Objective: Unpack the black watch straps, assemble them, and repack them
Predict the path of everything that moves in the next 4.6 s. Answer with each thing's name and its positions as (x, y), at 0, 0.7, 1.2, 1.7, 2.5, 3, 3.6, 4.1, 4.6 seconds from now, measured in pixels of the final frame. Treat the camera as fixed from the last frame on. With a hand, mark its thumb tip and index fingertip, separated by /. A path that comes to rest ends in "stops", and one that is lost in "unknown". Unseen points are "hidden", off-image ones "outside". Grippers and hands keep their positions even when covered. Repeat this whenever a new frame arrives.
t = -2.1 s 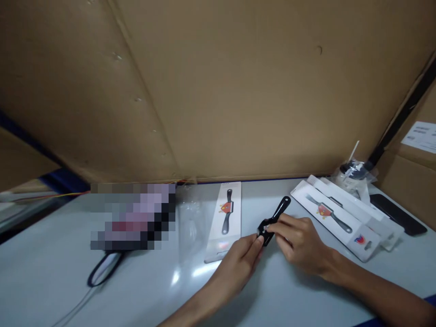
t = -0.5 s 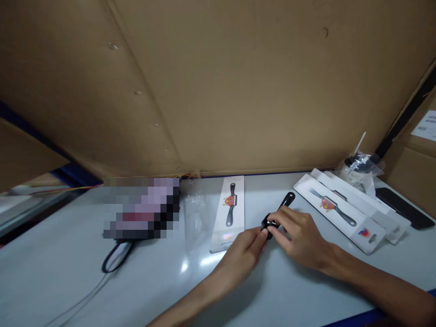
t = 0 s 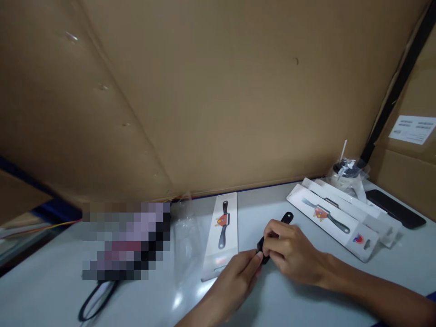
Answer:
black two-handled tool body: (264, 247) (260, 243) (255, 233) (262, 241) (268, 255) (269, 266) (239, 221) (248, 229) (250, 231)
square slotted metal blade: hidden hidden hidden hidden hidden hidden (280, 236) (292, 259) (292, 259)
small black clamp plate: hidden hidden hidden hidden hidden (268, 245) (277, 225) (284, 210) (288, 219)
small silver screw: (261, 238) (262, 238) (284, 213) hidden hidden hidden hidden (284, 226) (284, 226)
left hand: (267, 248)/(258, 269) (267, 245)/(255, 267) (255, 236)/(250, 259) (265, 243)/(253, 270) (269, 258)/(257, 282) (274, 279)/(262, 288) (243, 228)/(235, 248) (244, 238)/(238, 252) (243, 242)/(239, 254)
right hand: (269, 245)/(266, 258) (266, 240)/(260, 242) (288, 217)/(285, 220) (287, 203)/(287, 211) (269, 248)/(272, 251) (267, 241)/(271, 245) (280, 222)/(281, 225) (286, 209)/(283, 212) (293, 215)/(292, 220)

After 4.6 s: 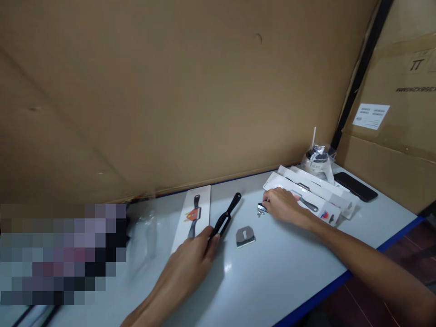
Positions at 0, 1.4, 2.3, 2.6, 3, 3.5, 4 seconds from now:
black two-handled tool body: (222, 223) (240, 214) stops
white printed packaging card: (305, 201) (291, 206) (233, 223) (199, 223) (171, 224) (170, 226) (166, 226)
left hand: (217, 234)/(214, 247) (231, 242)/(234, 226) (196, 208)/(233, 206) (159, 205)/(200, 194) (137, 207)/(179, 196) (137, 209)/(181, 199) (138, 208)/(175, 199)
right hand: (268, 203)/(268, 208) (284, 196)/(290, 192) (221, 205)/(234, 206) (196, 205)/(198, 202) (154, 308)/(153, 306) (156, 295)/(167, 293) (163, 292)/(166, 299)

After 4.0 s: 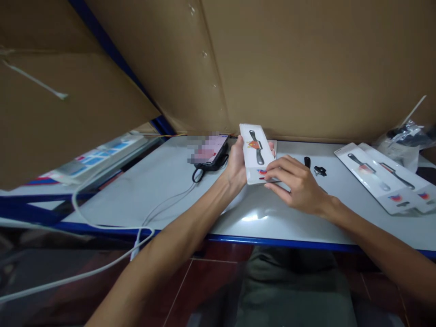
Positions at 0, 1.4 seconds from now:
right hand: (266, 182)/(265, 187) (271, 173)/(271, 182)

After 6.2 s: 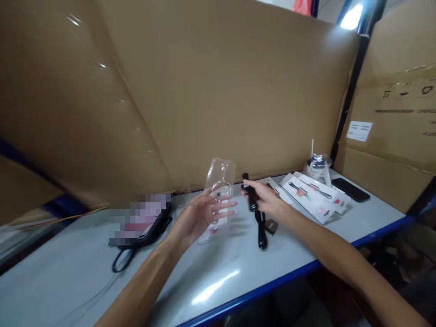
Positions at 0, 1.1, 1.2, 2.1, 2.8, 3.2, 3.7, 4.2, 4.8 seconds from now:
black two-handled tool body: (250, 193) (267, 193) (267, 194) (264, 197) (262, 198) (263, 198) (261, 196) (257, 192) (244, 192)
clear plastic blister cover: (218, 195) (195, 202) (200, 202) (197, 205) (200, 207) (202, 208) (205, 204) (200, 212) (200, 212)
left hand: (219, 198)/(223, 184) (187, 196)/(188, 196) (191, 200)/(191, 205) (184, 207)/(186, 200) (205, 193)/(205, 191) (216, 206)/(212, 191) (213, 208)/(208, 195) (260, 196)/(259, 209) (243, 200)/(244, 209)
right hand: (244, 182)/(245, 187) (261, 186)/(261, 189) (259, 188)/(260, 191) (255, 190)/(256, 194) (252, 190)/(256, 194) (254, 191)/(257, 194) (255, 187)/(257, 192) (257, 184)/(257, 187) (248, 190)/(252, 199)

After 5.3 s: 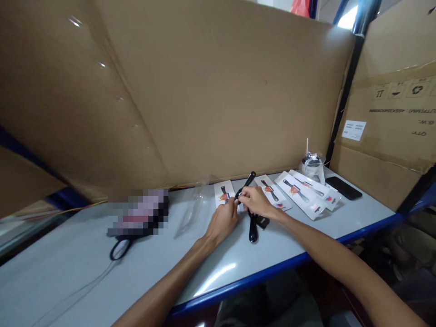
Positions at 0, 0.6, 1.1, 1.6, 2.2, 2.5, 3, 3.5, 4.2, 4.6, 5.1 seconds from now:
right hand: (241, 199)/(242, 203) (239, 196)/(241, 201) (241, 188)/(243, 197) (245, 195)/(237, 197) (240, 190)/(242, 198) (242, 197)/(237, 195) (244, 194)/(233, 194) (244, 196)/(235, 199) (245, 195)/(232, 195) (246, 195)/(236, 195) (239, 194)/(236, 190)

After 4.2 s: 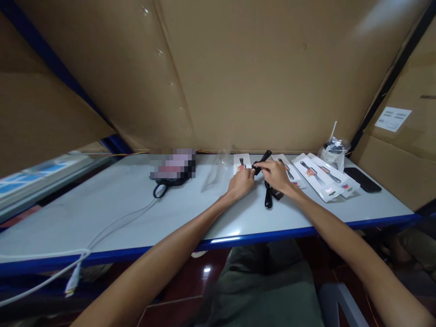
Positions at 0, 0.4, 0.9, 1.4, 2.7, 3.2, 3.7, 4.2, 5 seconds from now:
black two-handled tool body: (258, 166) (257, 166) (256, 166) (257, 168) (261, 169) (262, 172) (241, 164) (246, 159) (281, 157)
left hand: (253, 170)/(254, 178) (252, 169)/(253, 178) (253, 170)/(252, 178) (254, 173)/(251, 176) (254, 173)/(251, 180) (256, 174)/(252, 181) (238, 168)/(236, 176) (242, 164)/(242, 173) (262, 167)/(255, 173)
right hand: (264, 168)/(252, 166) (265, 168)/(255, 167) (258, 166)/(257, 162) (259, 169)/(262, 164) (274, 173)/(276, 176) (272, 176)/(272, 178) (278, 167)/(276, 169) (275, 168)/(273, 171) (277, 150)/(275, 158)

